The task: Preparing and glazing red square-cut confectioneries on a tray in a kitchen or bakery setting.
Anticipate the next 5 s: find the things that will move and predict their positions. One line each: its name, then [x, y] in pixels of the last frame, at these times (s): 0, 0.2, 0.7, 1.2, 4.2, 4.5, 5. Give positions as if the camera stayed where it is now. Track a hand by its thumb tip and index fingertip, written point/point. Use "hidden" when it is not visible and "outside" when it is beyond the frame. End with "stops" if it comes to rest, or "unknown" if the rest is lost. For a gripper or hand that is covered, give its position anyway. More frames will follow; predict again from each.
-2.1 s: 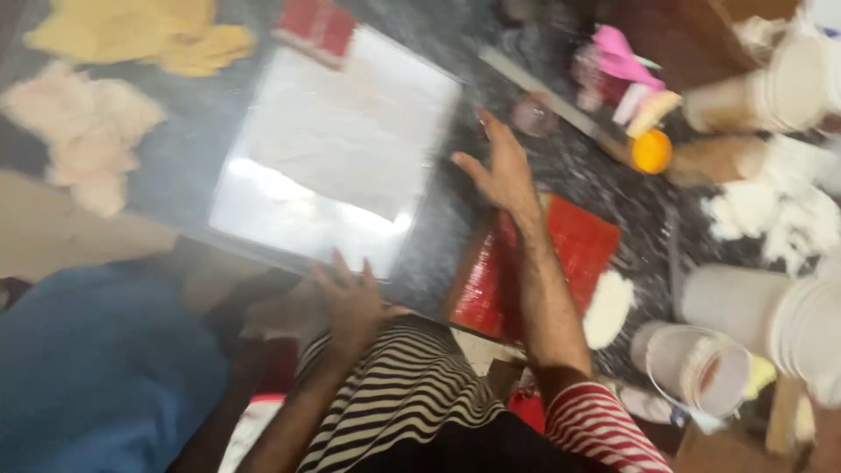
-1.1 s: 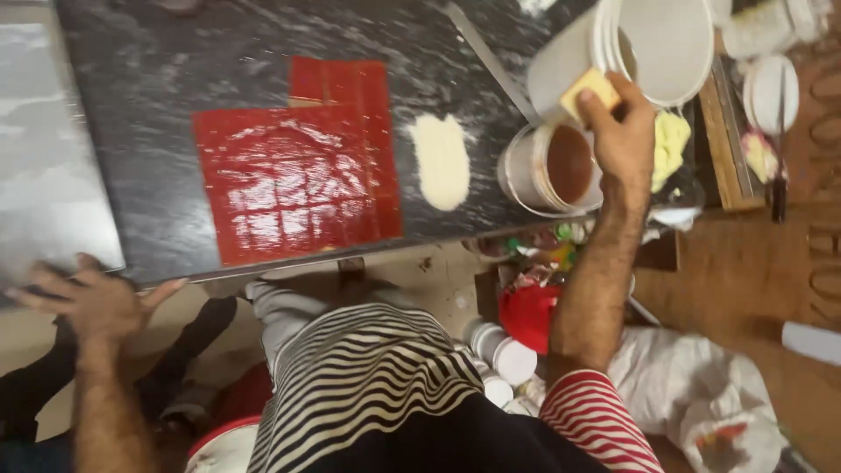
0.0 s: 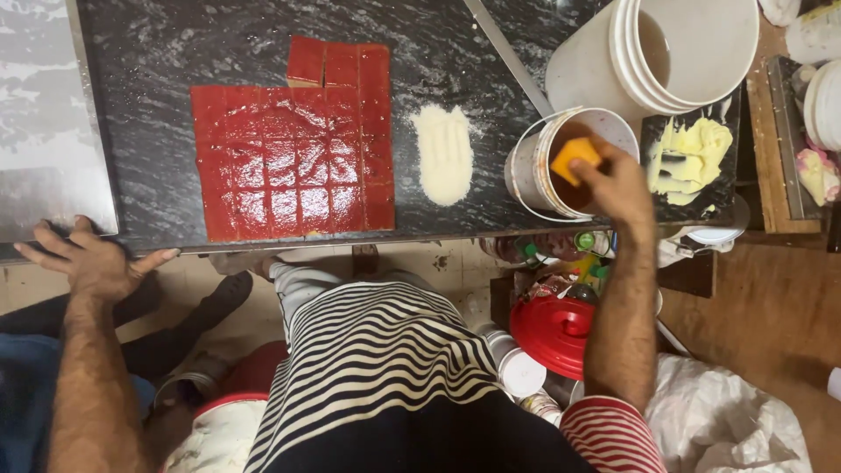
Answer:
red-topped cake square: [576, 160] [565, 161] [583, 157] [568, 161] hidden [636, 159] [464, 110]
left hand: [168, 263]/[74, 228] [169, 262]/[82, 228] [173, 261]/[73, 224] [174, 260]/[75, 226] [166, 282]/[62, 242] [195, 268]/[100, 240] [209, 276]/[111, 241]
right hand: [575, 162]/[594, 138] [556, 171]/[577, 149] [586, 158]/[587, 150] [558, 173]/[581, 146] [462, 51]/[446, 27] [611, 133]/[607, 107] [450, 107]/[487, 86]

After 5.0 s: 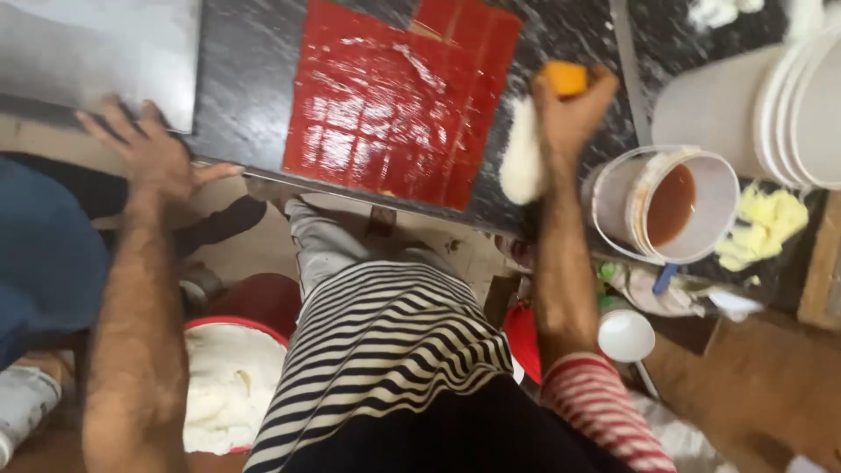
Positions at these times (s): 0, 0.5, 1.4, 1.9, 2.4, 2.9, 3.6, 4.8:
red-topped cake square: [565, 79] [569, 87] [554, 95] [550, 20] outside outside hidden hidden
red-topped cake square: [438, 14] [438, 14] [438, 14] [438, 14] [438, 14] [438, 14] [474, 7] [696, 213]
left hand: [238, 175]/[141, 103] [240, 178]/[140, 108] [248, 181]/[149, 117] [247, 178]/[156, 110] [244, 174]/[172, 112] [242, 177]/[185, 123] [274, 189]/[188, 121] [250, 189]/[169, 132]
right hand: [552, 70]/[600, 60] [564, 83]/[591, 84] [563, 88]/[588, 91] [515, 34]/outside outside outside outside [694, 220]/[705, 206]

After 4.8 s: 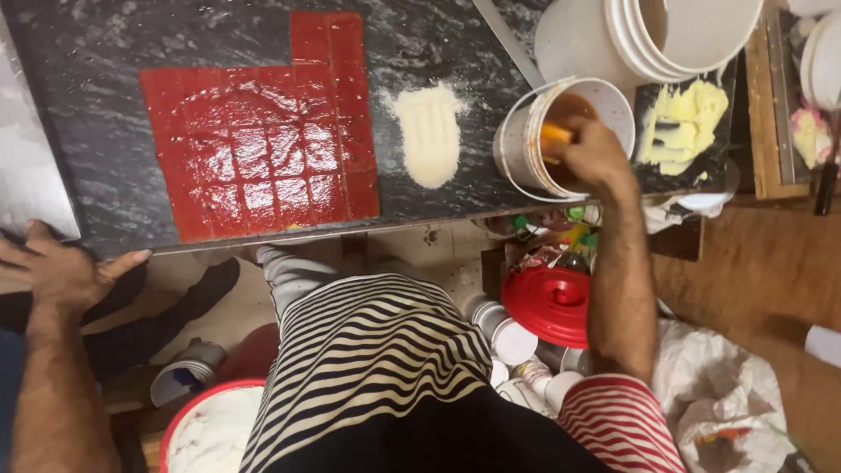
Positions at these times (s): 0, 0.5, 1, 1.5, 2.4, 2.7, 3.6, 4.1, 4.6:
red-topped cake square: [556, 135] [604, 136] [559, 131] [560, 129] [607, 125] [601, 126] [591, 122] [604, 125] [601, 128]
left hand: [143, 258]/[48, 233] [148, 263]/[41, 234] [152, 259]/[36, 223] stops
right hand: [551, 143]/[563, 125] [608, 134]/[600, 113] [548, 141]/[565, 131] [550, 144]/[566, 133] [646, 134]/[627, 100] [641, 134]/[621, 99] [583, 127]/[590, 104] [648, 132]/[617, 97] [642, 132]/[616, 97]

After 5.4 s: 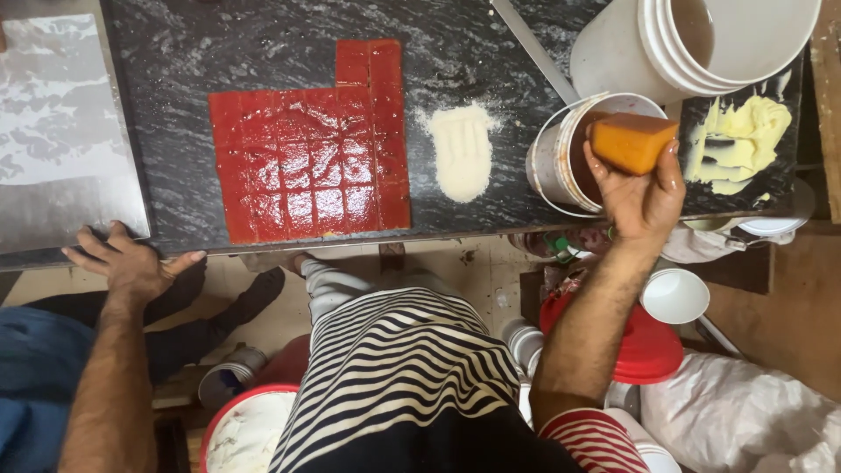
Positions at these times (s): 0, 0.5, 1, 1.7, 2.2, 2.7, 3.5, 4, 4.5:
red-topped cake square: [632, 143] [539, 92] [492, 88] [482, 83] [155, 24] outside stops
red-topped cake square: [352, 62] [352, 62] [352, 62] [352, 62] [352, 62] [352, 62] [347, 63] outside [579, 155]
left hand: [202, 262]/[112, 229] [205, 260]/[110, 226] [213, 251]/[123, 217] [207, 251]/[122, 226] [175, 253]/[110, 220] [165, 256]/[118, 230] [187, 259]/[112, 227] [199, 266]/[121, 238] [192, 264]/[119, 245]
right hand: [677, 145]/[649, 114] [522, 92]/[580, 60] [474, 75]/[507, 58] [484, 71]/[502, 80] [127, 13]/outside [2, 66]/outside [299, 19]/[338, 19] outside [568, 171]/[587, 143]

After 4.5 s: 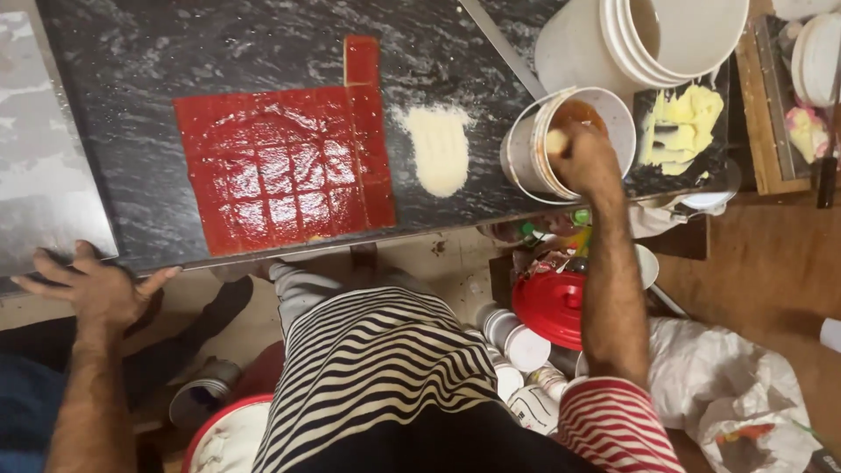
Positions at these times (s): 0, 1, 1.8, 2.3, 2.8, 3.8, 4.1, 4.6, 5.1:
red-topped cake square: [557, 142] [560, 142] [559, 139] [615, 133] [605, 139] [633, 116] [425, 98] [440, 85] [448, 85]
left hand: [171, 277]/[85, 263] [168, 283]/[76, 260] [170, 280]/[79, 264] [172, 281]/[70, 255] [174, 281]/[68, 251] [174, 284]/[76, 265] [182, 278]/[78, 257] [182, 274]/[74, 250] [186, 279]/[82, 254]
right hand: [550, 157]/[565, 130] [552, 158]/[572, 132] [554, 155]/[573, 137] [647, 136]/[619, 108] [645, 146]/[611, 112] [662, 120]/[637, 96] [415, 94]/[463, 55] [433, 78]/[462, 61] [432, 78]/[455, 76]

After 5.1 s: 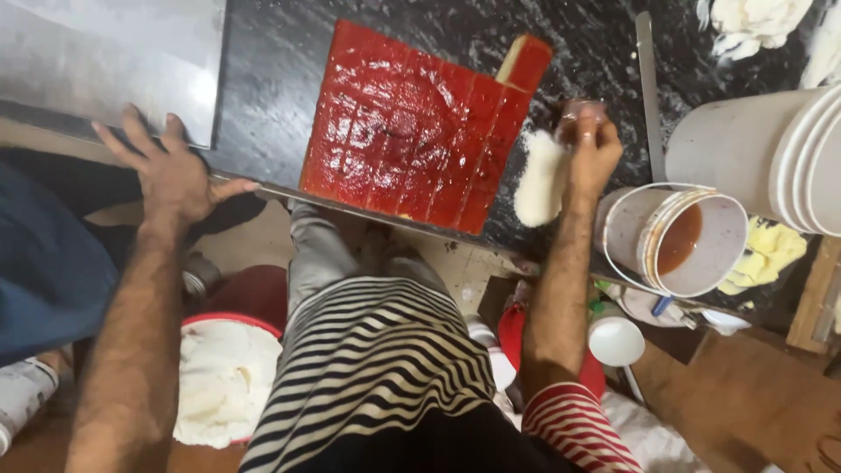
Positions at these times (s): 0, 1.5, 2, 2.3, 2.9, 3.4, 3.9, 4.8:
red-topped cake square: [583, 121] outside stops
red-topped cake square: [526, 63] [526, 63] [555, 47] [749, 217] [667, 224] [710, 248] [659, 241] [659, 239]
left hand: [251, 190]/[162, 121] [222, 182]/[168, 121] [245, 184]/[170, 112] [228, 183]/[156, 160] [220, 180]/[143, 133] [214, 181]/[136, 133] [215, 189]/[127, 130] [220, 185]/[126, 112]
right hand: [579, 110]/[593, 114] outside [554, 51]/[583, 26] [750, 207]/[800, 188] [666, 236]/[677, 211] [715, 254]/[753, 225] [648, 253]/[670, 223] [650, 249]/[676, 221]

